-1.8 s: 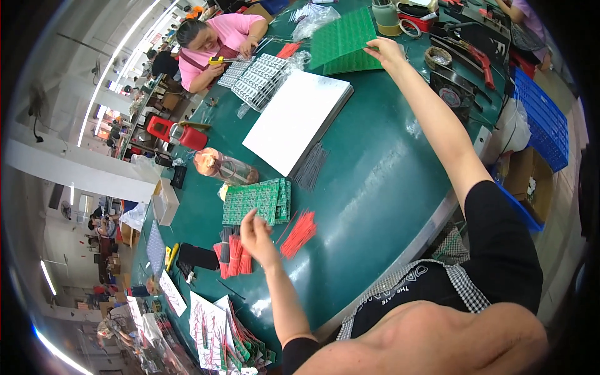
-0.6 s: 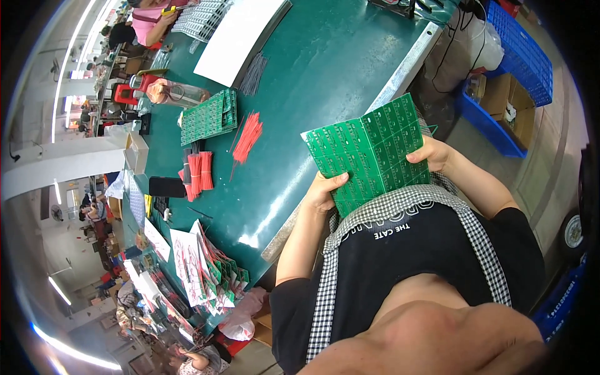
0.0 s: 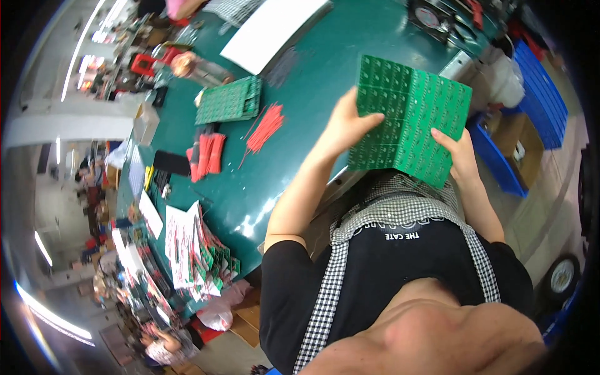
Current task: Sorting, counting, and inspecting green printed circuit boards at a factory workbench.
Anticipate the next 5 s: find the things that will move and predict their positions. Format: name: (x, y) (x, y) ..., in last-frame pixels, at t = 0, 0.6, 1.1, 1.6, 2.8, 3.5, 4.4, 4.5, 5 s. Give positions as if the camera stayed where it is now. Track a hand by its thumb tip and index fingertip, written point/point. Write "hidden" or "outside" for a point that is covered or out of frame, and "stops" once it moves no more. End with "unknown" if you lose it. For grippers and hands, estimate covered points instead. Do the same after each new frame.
green circuit board panel: (432, 128) (421, 124) (429, 148) (416, 140) (419, 135) (422, 141) (444, 149) (441, 147) (421, 145)
green circuit board panel: (382, 111) (391, 110) (352, 92) stops
left hand: (379, 116)/(374, 91) (378, 98)/(379, 79) (341, 79)/(341, 62) (396, 127)/(399, 102) (408, 138)/(409, 113) (414, 139)/(407, 148) (436, 168)/(425, 130) (426, 162)/(422, 131) (396, 138)/(394, 111)
right hand: (435, 130)/(430, 116) (430, 127)/(418, 112) (435, 144)/(431, 137) (419, 134)/(417, 127) (424, 135)/(416, 128) (431, 139)/(425, 134) (448, 141)/(435, 124) (464, 142)/(441, 129) (424, 141)/(423, 131)

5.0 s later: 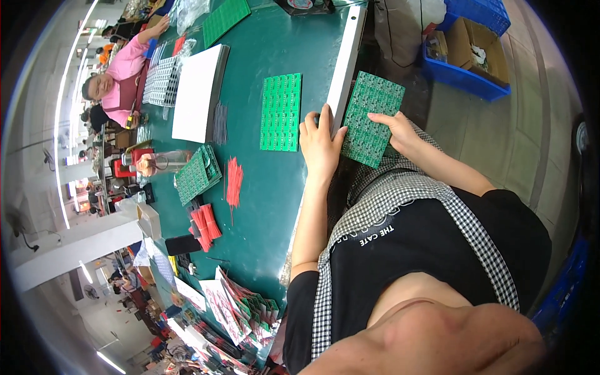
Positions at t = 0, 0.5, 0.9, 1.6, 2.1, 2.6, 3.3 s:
green circuit board panel: (372, 119) (370, 117) (370, 118) (359, 108) (361, 103) (367, 100) (262, 179)
left hand: (343, 128)/(326, 106) (341, 127)/(326, 105) (341, 127)/(326, 105) (344, 129)/(329, 106) (345, 123)/(340, 115) (332, 137)/(340, 148) (269, 193)/(252, 183)
right hand: (371, 114)/(367, 104) (367, 112)/(363, 102) (368, 112)/(364, 102) (354, 108)/(344, 106) (365, 98)/(359, 91) (374, 88)/(368, 94) (270, 154)/(265, 147)

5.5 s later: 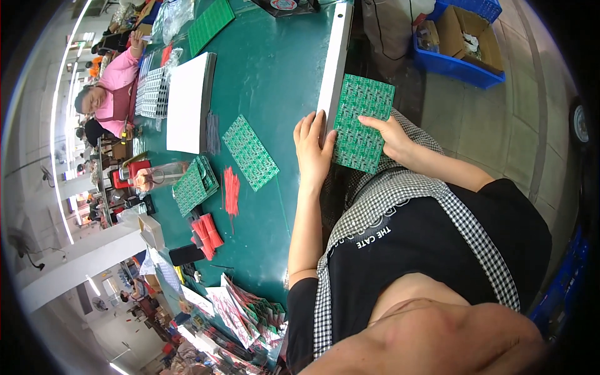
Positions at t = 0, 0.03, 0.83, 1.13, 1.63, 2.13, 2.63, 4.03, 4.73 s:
green circuit board panel: (363, 124) (363, 124) (361, 122) (361, 122) (362, 123) (352, 119) (353, 112) (362, 125) (361, 124)
left hand: (332, 133)/(320, 112) (332, 133)/(320, 112) (331, 134)/(320, 112) (331, 134)/(320, 113) (331, 134)/(321, 113) (326, 131)/(323, 112) (322, 131)/(316, 113) (325, 136)/(317, 131) (335, 127)/(324, 107)
right hand: (360, 117)/(355, 110) (360, 117)/(356, 110) (360, 117)/(356, 110) (360, 118)/(356, 110) (360, 118)/(355, 110) (352, 115)/(340, 114) (358, 109)/(345, 109) (365, 110)/(361, 105) (359, 106)/(353, 104)

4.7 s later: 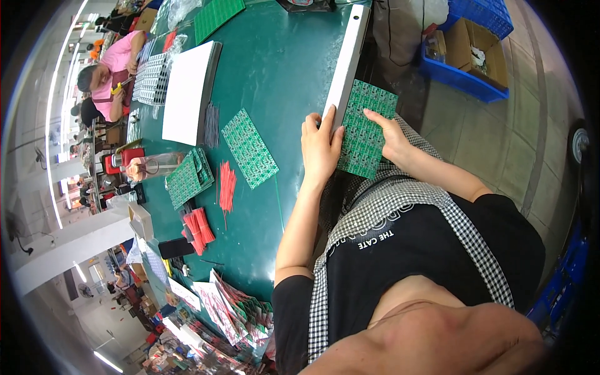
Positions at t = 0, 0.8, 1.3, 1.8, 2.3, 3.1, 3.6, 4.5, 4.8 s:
green circuit board panel: (249, 148) (249, 148) (249, 148) (254, 145) (250, 137) (189, 172) (186, 181) hidden hidden
green circuit board panel: (367, 128) (356, 109) (357, 123) (267, 129) (261, 104) (255, 102) stops
stack of green circuit boards: (189, 177) (189, 177) (189, 177) (189, 177) (189, 177) (189, 177) (192, 182) (268, 221) (263, 230)
left hand: (340, 129)/(331, 108) (347, 130)/(338, 109) (360, 145)/(356, 158) (266, 156)/(238, 161) (251, 150)/(241, 149) (185, 188)/(196, 186) (182, 194)/(186, 180) (255, 221)/(253, 188) (254, 220)/(253, 186)
right hand: (366, 110)/(359, 107) (364, 104)/(353, 107) (382, 93)/(376, 83) (282, 99)/(276, 97) (273, 90)/(268, 72) (188, 158)/(189, 138) (187, 181)/(187, 160) (252, 216)/(227, 192) (267, 208)/(233, 193)

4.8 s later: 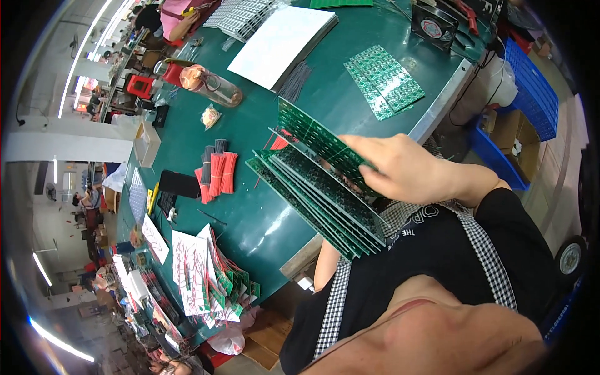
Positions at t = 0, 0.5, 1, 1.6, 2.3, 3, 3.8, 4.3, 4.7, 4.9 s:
stack of green circuit boards: (319, 199) (316, 193) (319, 188) (326, 188) (334, 178) (330, 175) (328, 172) (335, 176) (334, 171) (330, 172)
green circuit board panel: (323, 143) (407, 58) (391, 76) (368, 76) hidden hidden hidden hidden hidden hidden
green circuit board panel: hidden hidden hidden (330, 139) (379, 74) hidden hidden hidden hidden hidden
green circuit board panel: hidden hidden hidden hidden hidden (379, 87) (374, 74) hidden hidden hidden
green circuit board panel: hidden hidden hidden hidden hidden hidden (335, 138) (402, 67) (378, 75) (378, 75)
left hand: (316, 184)/(330, 151) (308, 182)/(312, 149) (309, 176)/(315, 147) (302, 186)/(321, 157) (312, 184)/(327, 164) (302, 189)/(316, 161) (302, 187)/(317, 157) (309, 181)/(327, 163) (308, 182)/(324, 158) (310, 183)/(324, 157)
right hand: (370, 169)/(344, 139) (424, 67)/(411, 41) (388, 74)/(388, 65) (354, 145)/(336, 123) (356, 148)/(348, 136) (405, 76)/(400, 68) (372, 152)/(368, 153) (419, 58)/(412, 54) (371, 143)/(360, 136) (366, 161)/(358, 156)

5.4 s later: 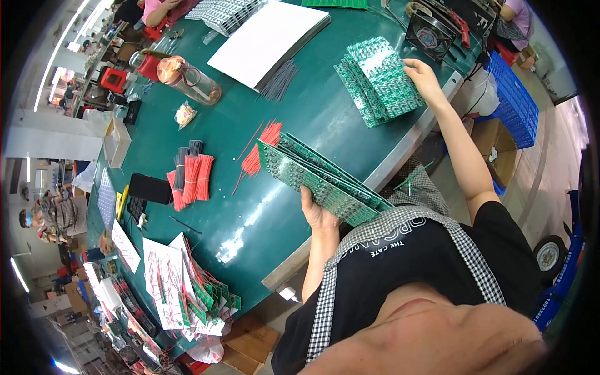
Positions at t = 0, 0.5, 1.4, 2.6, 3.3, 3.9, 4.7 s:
stack of green circuit boards: (323, 181) (321, 178) (312, 206) (309, 214) (317, 184) (328, 178) (317, 171)
green circuit board panel: hidden (329, 153) (373, 89) hidden hidden hidden hidden
green circuit board panel: hidden hidden (320, 201) (383, 72) (384, 81) (384, 81) hidden
green circuit board panel: hidden hidden hidden hidden (330, 164) (348, 143) (384, 76)
left hand: (299, 188)/(311, 169) (301, 187)/(315, 163) (295, 197)/(305, 160) (290, 217)/(292, 170) (300, 198)/(315, 168) (304, 193)/(317, 168) (291, 178)/(303, 160)
right hand: (403, 66)/(400, 60) (347, 166)/(355, 169) (320, 217)/(300, 177) (399, 62)/(391, 32) (344, 173)/(333, 170) (359, 159)/(354, 154) (390, 69)/(398, 59)

